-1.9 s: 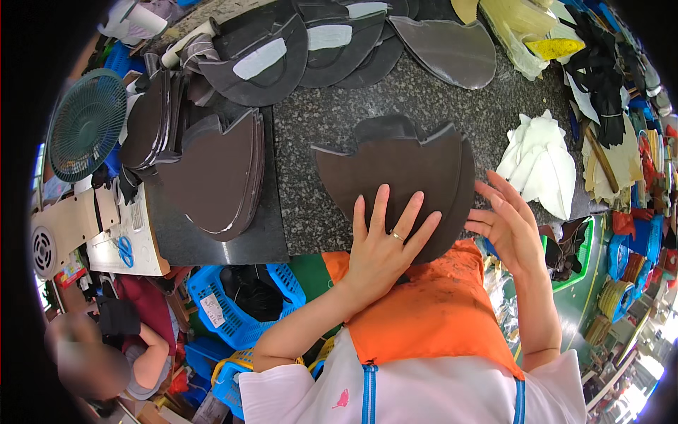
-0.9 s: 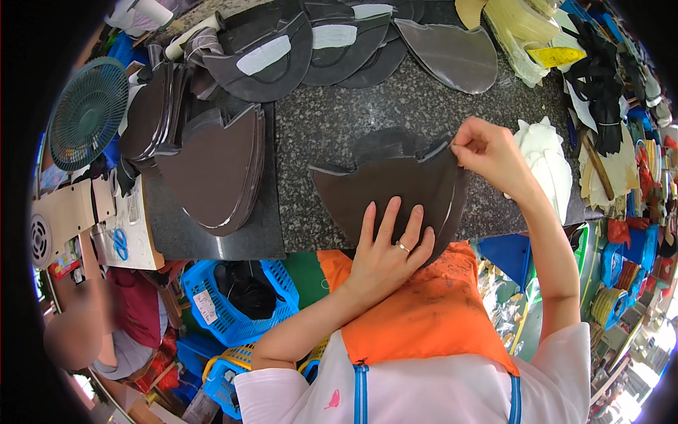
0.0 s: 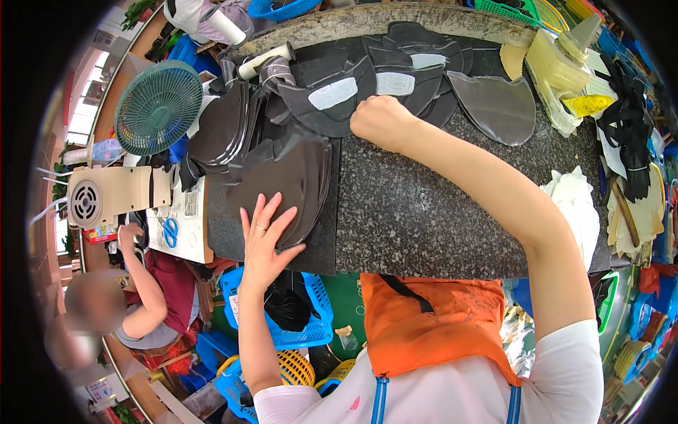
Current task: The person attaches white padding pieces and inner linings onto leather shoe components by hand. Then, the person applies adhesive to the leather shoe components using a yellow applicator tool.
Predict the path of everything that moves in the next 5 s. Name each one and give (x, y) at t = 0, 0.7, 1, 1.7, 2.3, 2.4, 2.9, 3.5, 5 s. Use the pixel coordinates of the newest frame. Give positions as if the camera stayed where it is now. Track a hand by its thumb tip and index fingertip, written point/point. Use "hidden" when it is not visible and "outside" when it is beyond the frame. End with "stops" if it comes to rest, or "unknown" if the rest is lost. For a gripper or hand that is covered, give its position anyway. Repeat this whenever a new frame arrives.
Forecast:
black leather upper with gray patch: (332, 98) (471, 207) (493, 202) stops
black leather upper with gray patch: (395, 85) (406, 134) (401, 186) (417, 190) stops
white crescent padding piece: hidden hidden hidden (546, 245) (511, 224) (510, 224) (514, 231) (520, 225) (513, 230)
left hand: (303, 247)/(297, 210) (365, 175)/(392, 141) (415, 267)/(433, 224) (502, 270)/(507, 216) (488, 258)/(515, 236) (488, 262)/(514, 240) (487, 259)/(508, 243) (485, 267)/(519, 236) (485, 265)/(499, 249)
right hand: (372, 130)/(371, 129) (460, 262)/(452, 244) (583, 234)/(588, 218) (570, 243)/(568, 231) (512, 252)/(513, 248) (512, 255)/(513, 250) (511, 262)/(513, 260) (516, 251)/(517, 243) (502, 263)/(507, 263)

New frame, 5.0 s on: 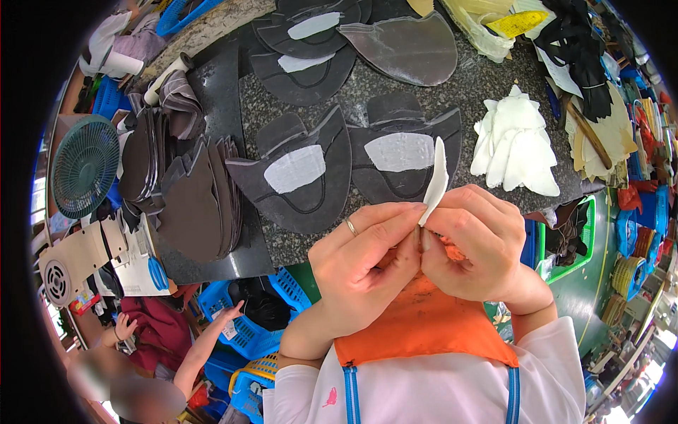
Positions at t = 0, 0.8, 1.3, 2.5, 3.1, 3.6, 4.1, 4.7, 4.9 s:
white crescent padding piece: (435, 183) (415, 195) (417, 213) (385, 213) (342, 187) (427, 190) (397, 201) (411, 184) (404, 180)
white crescent padding piece: hidden hidden hidden (463, 173) (518, 151) stops
left hand: (411, 232)/(421, 211) (417, 237)/(409, 199) (428, 261)/(417, 221) (379, 229)/(377, 214) (316, 189)/(308, 167) (408, 234)/(431, 195) (364, 193)/(371, 180) (391, 213)/(398, 201) (397, 214)/(400, 203)
right hand: (433, 225)/(435, 226) (423, 231)/(420, 210) (434, 245)/(431, 239) (486, 172)/(489, 173) (542, 155)/(543, 147) (429, 222)/(427, 219) (416, 233)/(418, 217) (414, 218)/(421, 206) (422, 216)/(421, 200)

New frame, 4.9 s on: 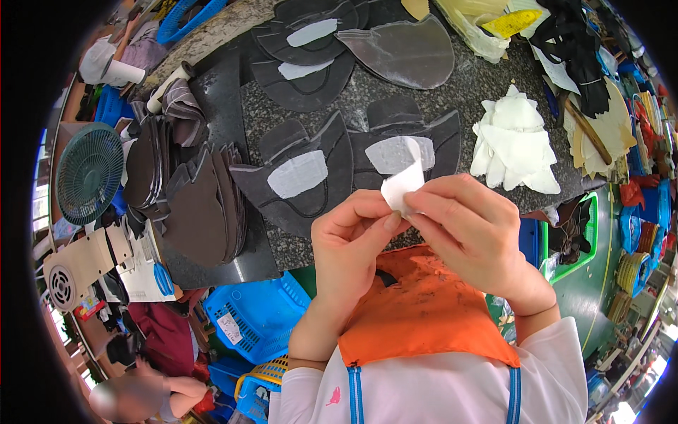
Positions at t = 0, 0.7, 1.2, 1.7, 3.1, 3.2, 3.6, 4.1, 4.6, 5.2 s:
black leather upper with gray patch: (298, 177) (298, 177) (298, 177) (298, 177) (289, 161) stops
white crescent padding piece: (404, 182) (400, 188) (416, 200) (335, 181) (374, 197) stops
white crescent padding piece: (517, 149) (517, 149) (517, 149) (517, 149) (546, 139) (430, 193) (302, 190) (306, 184) stops
brown fabric lining: (404, 52) (404, 52) (404, 52) (404, 52) (404, 52) (404, 52) (404, 52) (401, 51) (430, 149) (404, 149)
left hand: (398, 216)/(400, 205) (401, 224)/(401, 216) (383, 193)/(383, 187) (302, 161)/(289, 151) (353, 205)/(318, 164) (376, 242)/(343, 185) (288, 195)/(272, 180) (429, 242)/(427, 189) (416, 212)/(414, 194) (382, 184)/(385, 169)
right hand: (422, 216)/(421, 201) (418, 216)/(414, 206) (425, 218)/(430, 208) (446, 274)/(444, 256) (539, 148)/(533, 124) (462, 187)/(457, 166) (335, 172)/(352, 166) (444, 89)/(438, 83) (427, 196)/(425, 198) (394, 190)/(389, 194)

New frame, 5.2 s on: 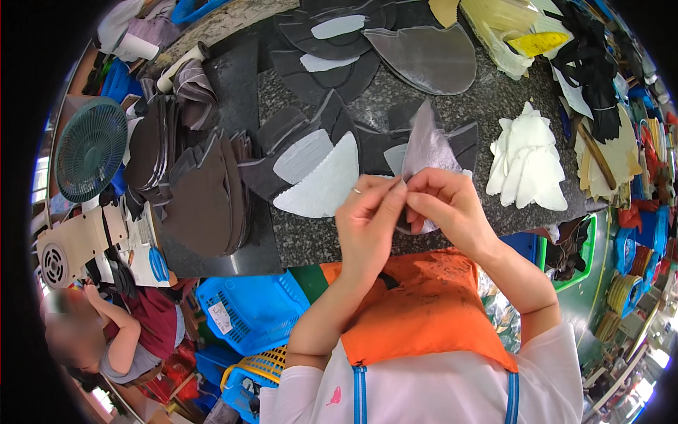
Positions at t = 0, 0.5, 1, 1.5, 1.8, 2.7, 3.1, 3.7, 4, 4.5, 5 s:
black leather upper with gray patch: (304, 159) (304, 159) (304, 159) (304, 159) (304, 159) (304, 159) (304, 159) (304, 159) (304, 159) (304, 159) (290, 144)
white crescent padding piece: (324, 184) (324, 184) (324, 184) (324, 184) (324, 184) (324, 184) (324, 184) (324, 184) (324, 184) (324, 184) (285, 181)
brown fabric lining: (427, 157) (400, 178) (402, 160) (417, 221) (458, 230) (428, 209) (422, 178) (421, 180) (419, 175) (418, 170) (415, 171)
clear plastic backing film: hidden (402, 213) (410, 207) (481, 267) hidden hidden hidden hidden hidden hidden hidden
left hand: (402, 189)/(404, 174) (341, 188)/(355, 178) (371, 153)/(375, 138) (429, 184)/(439, 168) (419, 274)/(417, 233) (365, 203)/(363, 209) (372, 164)/(359, 170) (369, 165)/(354, 172) (370, 158)/(358, 164) (426, 207)/(435, 160) (303, 196)/(291, 162)
right hand: (412, 196)/(406, 200) (409, 216)/(426, 218) (435, 170)/(429, 158) (501, 260)/(507, 244) (506, 193)/(455, 192) (507, 193)/(498, 180) (474, 159)/(476, 156) (477, 163)/(482, 169) (465, 156)/(467, 155) (485, 136)/(490, 129) (471, 193)/(474, 166)

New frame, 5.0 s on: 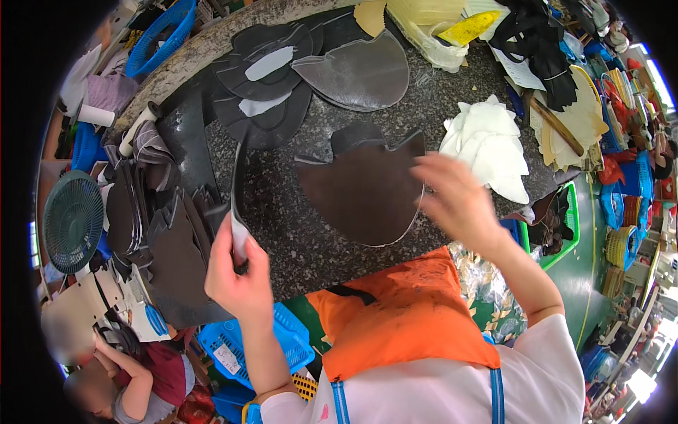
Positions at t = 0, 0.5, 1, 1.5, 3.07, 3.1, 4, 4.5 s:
black leather upper with gray patch: (239, 196) (368, 184) (345, 187) stops
white crescent padding piece: (239, 235) (396, 214) hidden hidden hidden hidden (328, 222) (328, 222)
brown fabric lining: (358, 74) (360, 72) (386, 191) (378, 190) (302, 178) (298, 181) (380, 240) (374, 242)
left hand: (261, 243)/(243, 214) (390, 267)/(396, 230) (353, 222)/(350, 209) (352, 226)/(348, 217) (291, 202)/(291, 185) (307, 204)/(308, 186) (310, 241)/(349, 233) (323, 231)/(327, 235)
right hand: (425, 202)/(422, 175) (404, 108)/(397, 101) (370, 215)/(365, 212) (366, 219)/(362, 217) (342, 189)/(336, 173) (346, 177)/(337, 159) (473, 190)/(404, 191) (431, 194)/(430, 186)

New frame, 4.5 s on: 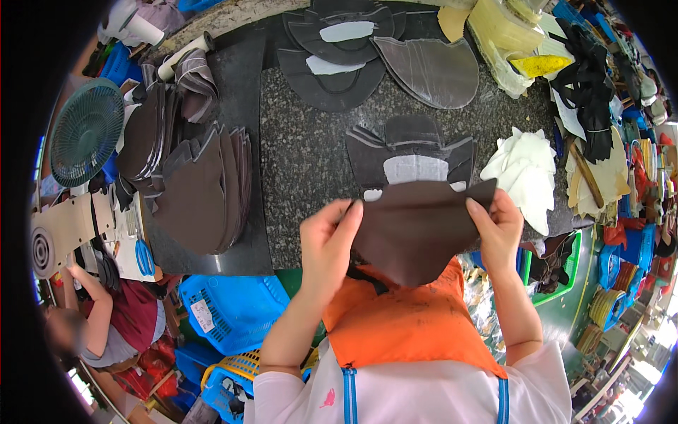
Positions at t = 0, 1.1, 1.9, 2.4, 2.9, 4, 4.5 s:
brown fabric lining: (416, 228) (403, 174) (405, 204) (413, 206) (414, 206) (414, 205) (431, 192)
left hand: (364, 206)/(365, 211) (441, 234)/(455, 183) (371, 208)/(357, 173) (401, 180)/(409, 161) (411, 173)/(414, 161) (413, 172)/(414, 159) (413, 167)/(417, 151)
right hand: (471, 200)/(471, 192) (456, 151)/(466, 147) (408, 175)/(403, 167) (430, 188)/(429, 182) (428, 182)/(432, 171) (427, 190)/(431, 184) (407, 316)/(421, 309)

